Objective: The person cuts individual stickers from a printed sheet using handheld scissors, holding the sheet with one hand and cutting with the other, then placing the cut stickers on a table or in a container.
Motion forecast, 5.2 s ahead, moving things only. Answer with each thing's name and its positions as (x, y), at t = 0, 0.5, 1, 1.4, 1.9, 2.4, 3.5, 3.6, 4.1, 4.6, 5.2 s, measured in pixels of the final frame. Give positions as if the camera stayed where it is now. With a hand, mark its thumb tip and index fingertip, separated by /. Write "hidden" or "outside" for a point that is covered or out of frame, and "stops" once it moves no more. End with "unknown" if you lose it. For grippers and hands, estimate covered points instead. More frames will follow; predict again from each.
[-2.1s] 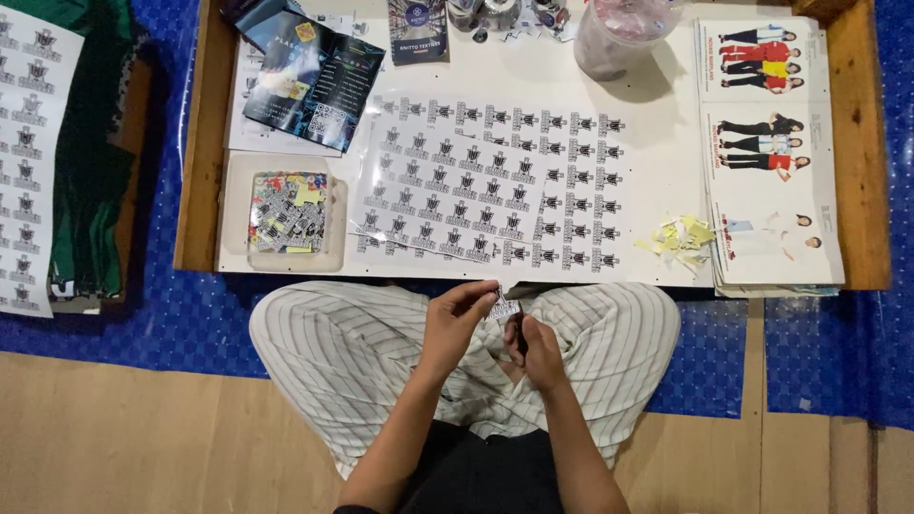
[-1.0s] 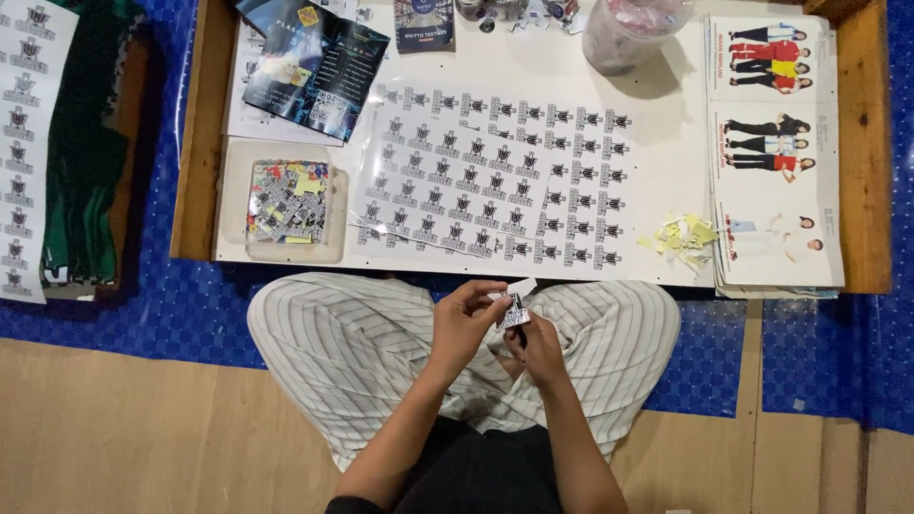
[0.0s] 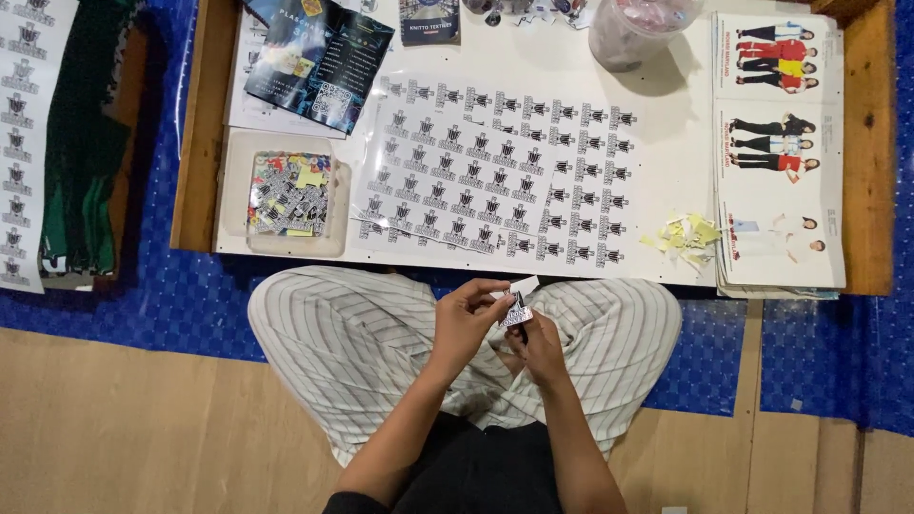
small black scissors: (521, 334) (522, 334) (522, 333) (522, 333) (521, 320) (518, 318) stops
small logo sticker: (516, 304) (518, 304) (520, 303) (520, 303) (513, 303) (499, 303) (496, 293) stops
left hand: (511, 301)/(508, 285) (512, 301)/(507, 285) (516, 301)/(510, 287) (514, 300)/(509, 284) (509, 300)/(507, 283) (500, 299)/(492, 276) stops

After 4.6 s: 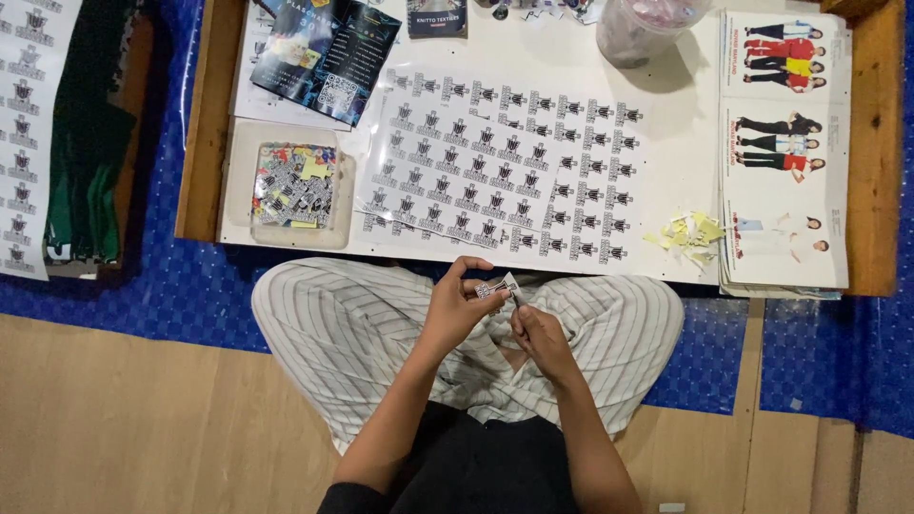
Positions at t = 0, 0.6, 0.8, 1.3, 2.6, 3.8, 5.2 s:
small black scissors: (518, 307) (519, 306) (519, 306) (519, 307) (525, 329) stops
small logo sticker: (496, 287) (496, 286) (496, 286) (499, 289) (513, 305) (519, 302) (510, 310)
left hand: (505, 296)/(490, 270) (506, 296)/(491, 270) (507, 297)/(492, 270) (508, 298)/(495, 270) (505, 294)/(506, 281) stops

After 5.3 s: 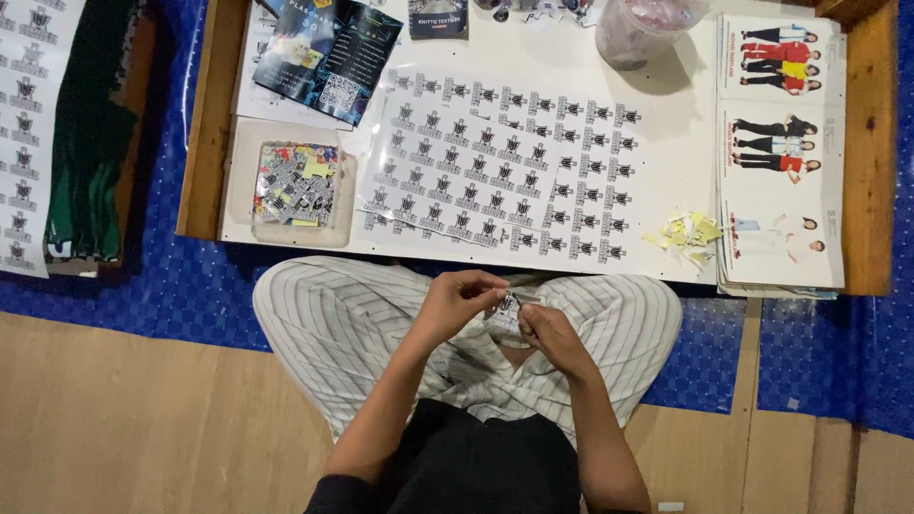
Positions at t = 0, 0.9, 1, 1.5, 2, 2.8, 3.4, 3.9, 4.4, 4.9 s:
small black scissors: (524, 304) (676, 240) (699, 237) (703, 249) (539, 269) (516, 308) (519, 312) stops
small logo sticker: (506, 310) (493, 302) (488, 295) (482, 268) (502, 291) (492, 283) (498, 290) (502, 292) (509, 294) (511, 295)
left hand: (500, 295)/(505, 285) (494, 290)/(484, 282) (489, 283)/(481, 278) (495, 284)/(489, 250) (503, 309)/(515, 268) (498, 291)/(502, 280) (514, 293)/(511, 286) (519, 293)/(513, 287) stops
right hand: (529, 302)/(525, 333) (658, 232)/(657, 239) (681, 231)/(686, 230) (692, 238)/(703, 236) (516, 283)/(517, 274) (527, 295)/(506, 313) (530, 296)/(517, 325) stops

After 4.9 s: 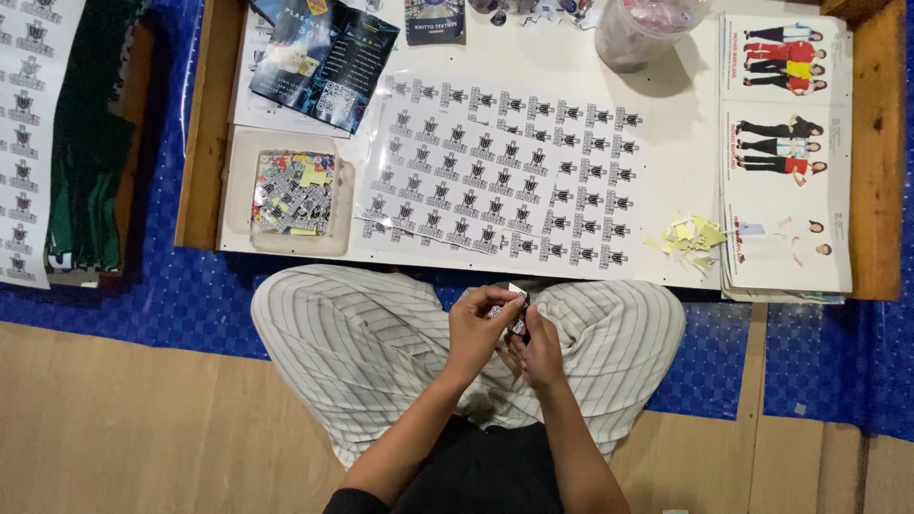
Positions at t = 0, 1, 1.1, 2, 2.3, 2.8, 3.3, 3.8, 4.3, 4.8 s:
small logo sticker: (513, 307) (508, 302) (508, 302) (506, 298) (509, 299) (504, 300) (504, 299) (502, 299) (501, 297) (499, 284)
left hand: (525, 304)/(517, 295) (527, 307)/(519, 286) (527, 309)/(520, 286) (519, 305)/(519, 283) (525, 304)/(523, 282) (518, 307)/(519, 286) (517, 309)/(520, 289) (516, 307)/(519, 289) (513, 307)/(520, 289) (514, 297)/(518, 264)
right hand: (539, 305)/(522, 333) (542, 308)/(533, 340) stops

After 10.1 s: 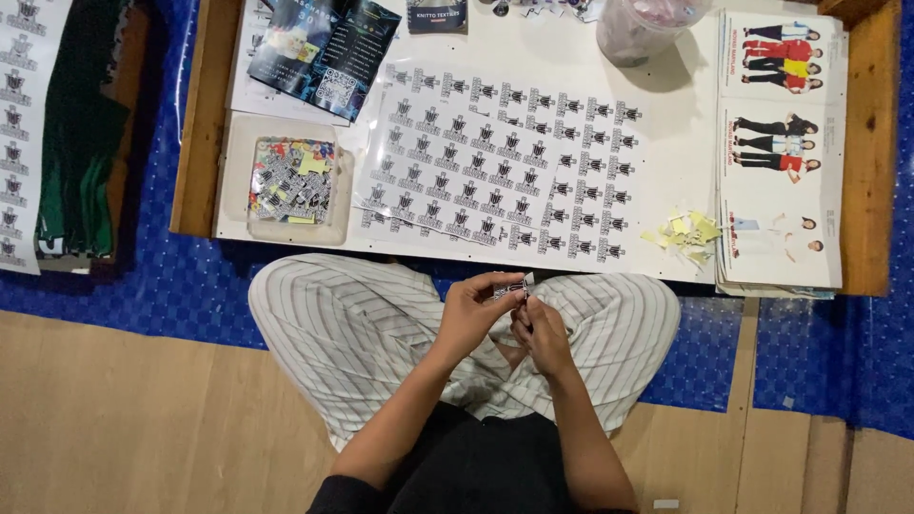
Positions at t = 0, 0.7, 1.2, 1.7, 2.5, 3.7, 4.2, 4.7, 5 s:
small black scissors: (526, 307) (521, 288) (517, 268) (518, 264) (513, 256) (634, 252) (701, 242) hidden hidden
small logo sticker: (511, 287) (507, 268) (509, 249) (508, 248) hidden hidden hidden hidden hidden
partly cut sticker sheet: (457, 170) (457, 170) (457, 170) (457, 170) (455, 179) (467, 198) stops
left hand: (520, 299)/(518, 278) (518, 280)/(516, 259) (517, 252)/(516, 236) (514, 251)/(509, 235) (445, 238)/(440, 201) (465, 268)/(466, 251) (463, 263)/(463, 253) (451, 255)/(451, 260) (467, 257)/(473, 255)
right hand: (536, 292)/(527, 323) (534, 272)/(522, 303) (531, 249)/(518, 274) (531, 248)/(517, 272) (500, 265)/(515, 248) (621, 249)/(632, 239) (691, 242)/(706, 237) (707, 244)/(679, 263) (581, 269)/(559, 273)

